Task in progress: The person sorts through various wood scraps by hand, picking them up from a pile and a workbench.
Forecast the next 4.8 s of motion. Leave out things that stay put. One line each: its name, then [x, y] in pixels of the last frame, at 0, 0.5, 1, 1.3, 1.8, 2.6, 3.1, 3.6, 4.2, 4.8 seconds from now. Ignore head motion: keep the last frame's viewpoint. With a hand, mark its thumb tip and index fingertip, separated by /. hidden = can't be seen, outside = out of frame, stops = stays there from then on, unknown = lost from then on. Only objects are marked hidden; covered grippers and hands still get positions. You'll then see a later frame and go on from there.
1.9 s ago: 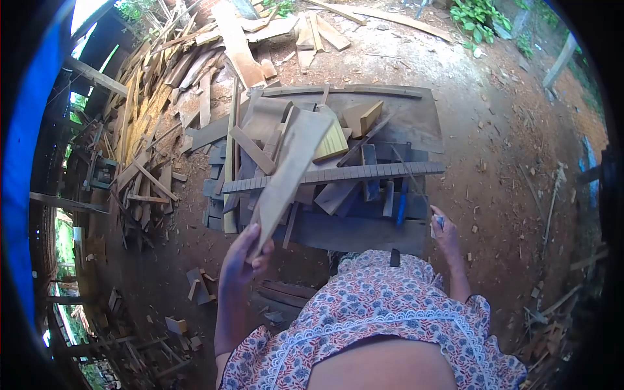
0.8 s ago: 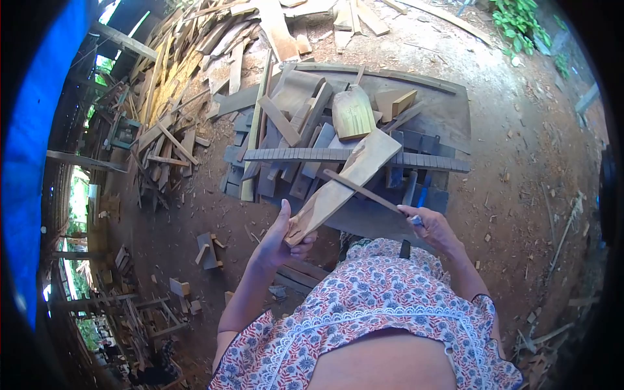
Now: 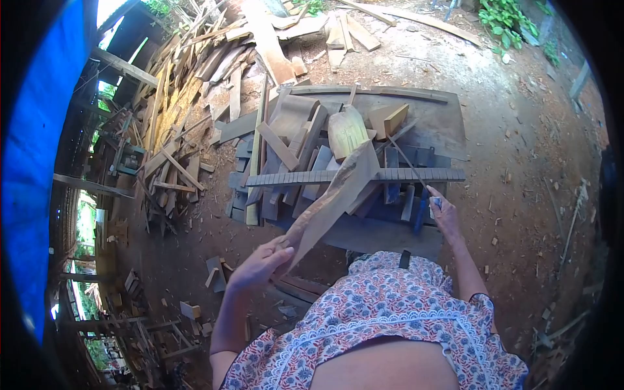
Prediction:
long metal file: [411, 169] [397, 177] [394, 179] [400, 191] [328, 229] [408, 188] [362, 211] [408, 198] hidden hidden
pale tapered wooden plank: [331, 203] [331, 204] [329, 204] [312, 197] [320, 199] [318, 198] [308, 205] [312, 208] [283, 219] [331, 106]
left hand: [290, 247]/[293, 235] [278, 243]/[283, 230] [273, 236]/[276, 224] [245, 214]/[250, 210] [266, 223]/[257, 211] [257, 223]/[251, 213] [258, 223]/[259, 212] [262, 223]/[261, 211] [232, 211]/[246, 195] [292, 130]/[285, 138]
right hand: [432, 198]/[430, 189] [420, 214]/[418, 199] [422, 216]/[419, 201] [425, 230]/[424, 215] [382, 256]/[370, 240] [426, 211]/[425, 203] [396, 229]/[389, 212] [427, 225]/[426, 215] [441, 227]/[440, 218] [463, 251]/[464, 241]

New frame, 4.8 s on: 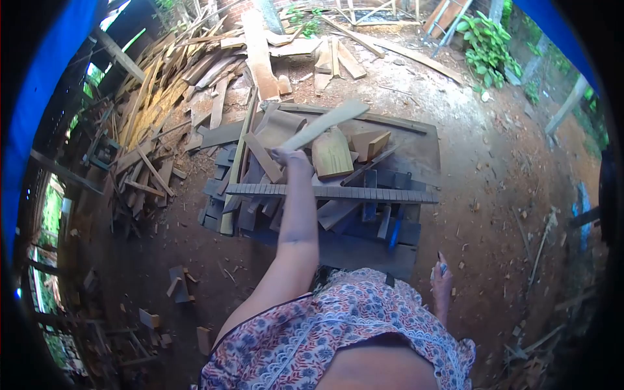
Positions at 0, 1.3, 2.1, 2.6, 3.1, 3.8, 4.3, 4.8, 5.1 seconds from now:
long metal file: hidden [365, 216] [332, 154] [263, 208] [287, 181] [264, 215] [318, 177] [271, 210] [291, 179]
pale tapered wooden plank: [324, 124] [333, 141] stops
short flat brown slat: [262, 158] [261, 156] [270, 180] [263, 172] [260, 173] [257, 185] [268, 185] [271, 179] [274, 183]
left hand: [281, 143]/[272, 150] [261, 151]/[257, 157] [267, 172]/[281, 170] [254, 161]/[272, 160] [251, 161]/[268, 163] [249, 166]/[260, 168] [256, 172]/[270, 178] [254, 166]/[273, 161] [258, 170]/[278, 168]
right hand: [438, 264]/[439, 256] [369, 240]/[372, 230] [337, 175]/[338, 161] [295, 229]/[285, 214] [310, 210]/[304, 196] [300, 229]/[291, 216] [323, 200]/[321, 188] [303, 229]/[295, 216] [313, 206]/[313, 195]

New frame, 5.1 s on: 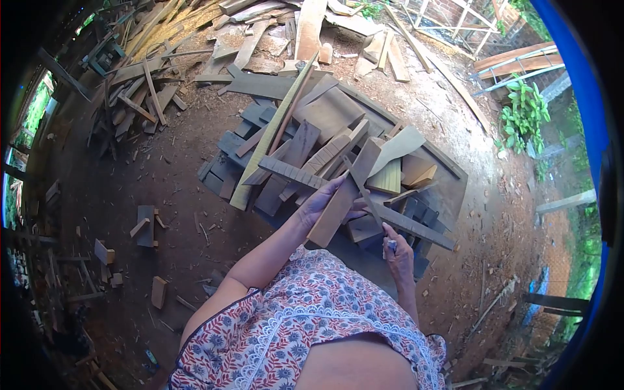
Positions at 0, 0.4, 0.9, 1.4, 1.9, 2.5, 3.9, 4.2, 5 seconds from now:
long metal file: [368, 198] [430, 228] [413, 247] [402, 225] [394, 218] [399, 218] [475, 251] [460, 257] [428, 269]
short flat brown slat: [345, 193] [367, 194] [379, 168] stops
long wooden strip with saw marks: [359, 200] [359, 200] [359, 200] [363, 205] [365, 200] [397, 184] [493, 269] [487, 275] [373, 244]
left hand: [343, 177]/[363, 183] [380, 182]/[381, 189] [376, 169]/[378, 158] [260, 157]/[261, 163] [255, 156]/[267, 159] [295, 151]/[299, 146] [471, 331]/[476, 283] [468, 345]/[480, 305] [274, 290]/[283, 284]
right hand: [385, 239]/[387, 226] [425, 245]/[430, 235] [409, 262]/[412, 254] [399, 255]/[402, 246] [392, 255]/[396, 246] [406, 263]/[409, 249] [470, 260]/[471, 249] [462, 292]/[468, 280] [432, 284]/[429, 277]

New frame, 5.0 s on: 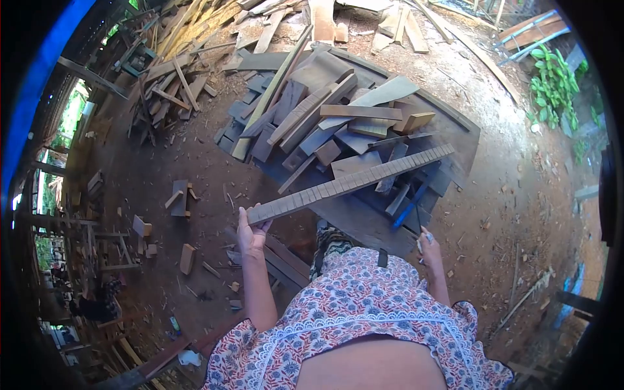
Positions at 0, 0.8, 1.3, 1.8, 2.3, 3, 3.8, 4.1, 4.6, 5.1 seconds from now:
long metal file: [419, 216] [409, 210] [399, 219] [376, 175] [339, 144] [360, 189] [318, 175] [332, 169] [295, 164] [339, 196]
long wooden strip with saw marks: [351, 182] [355, 174] [354, 168] [361, 173] stops
curved tan wood piece: [299, 114] [299, 114] [299, 114] [301, 113] [284, 110] [319, 149] [306, 143] stops
left hand: [237, 208]/[249, 207] [238, 192]/[254, 191] [243, 158]/[251, 163] [270, 130]/[274, 140] [241, 99]/[245, 110] [284, 125]/[282, 139] [273, 131]/[274, 131] [270, 131]/[272, 130] [269, 140]/[274, 126] [270, 138]/[274, 123]
right hand: [423, 234]/[421, 227] [412, 232]/[410, 226] [405, 236]/[406, 228] [373, 210]/[380, 199] [335, 188]/[342, 176] [350, 220]/[359, 213] [317, 206]/[324, 193] [331, 208]/[339, 198] [303, 208]/[310, 196] [336, 220]/[343, 215]

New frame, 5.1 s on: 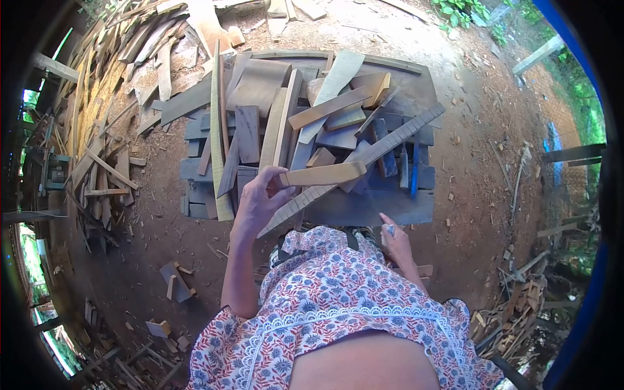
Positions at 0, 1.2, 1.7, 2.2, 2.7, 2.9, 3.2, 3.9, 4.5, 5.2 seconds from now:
long metal file: [371, 203] hidden [394, 212] hidden hidden hidden hidden [421, 143] [406, 149] [390, 157]
curved tan wood piece: [323, 175] [286, 127] [328, 108] stops
thick straight wooden bar: [273, 130] [273, 130] [273, 130] [272, 134] [267, 120] [260, 115] [254, 103] [319, 152] [318, 167] [340, 187]
left hand: [293, 192]/[285, 172] [237, 143]/[235, 141] [312, 151]/[321, 159] [280, 181]/[271, 185] [237, 156]/[243, 161] [224, 145]/[228, 150] [210, 119]/[208, 125] [281, 134]/[273, 139] [281, 175]/[273, 178] [338, 225]/[311, 215]
right hand: [384, 227]/[384, 217] [394, 230]/[394, 220] [397, 232]/[397, 221] [385, 226]/[385, 214] [386, 229]/[387, 216] [390, 230]/[390, 219] [396, 227]/[396, 216] [444, 180]/[439, 169] [396, 190]/[388, 177] [412, 183]/[404, 175]

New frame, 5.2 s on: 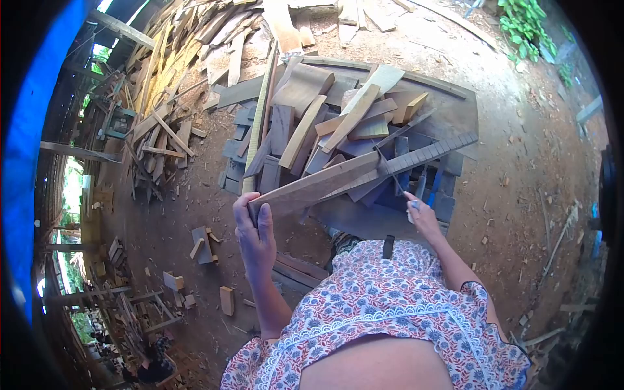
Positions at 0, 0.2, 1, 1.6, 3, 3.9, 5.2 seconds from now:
long metal file: [392, 174] [392, 171] [402, 200] [317, 218] [354, 195] [405, 205] [397, 193]
thick straight wooden bar: [314, 186] [315, 190] [311, 189] [317, 189] [334, 194] [310, 189] [335, 104]
left hand: [263, 205]/[253, 194] [262, 212]/[248, 198] [248, 211]/[242, 194] [247, 207]/[237, 176] [247, 218]/[296, 214] [227, 211]/[238, 214] [318, 137]/[307, 132]
right hand: [408, 205]/[405, 195] [413, 203]/[409, 193] [417, 212]/[412, 204] [376, 244]/[363, 230] [407, 226]/[397, 213] [426, 216]/[422, 209] [410, 228]/[411, 218]

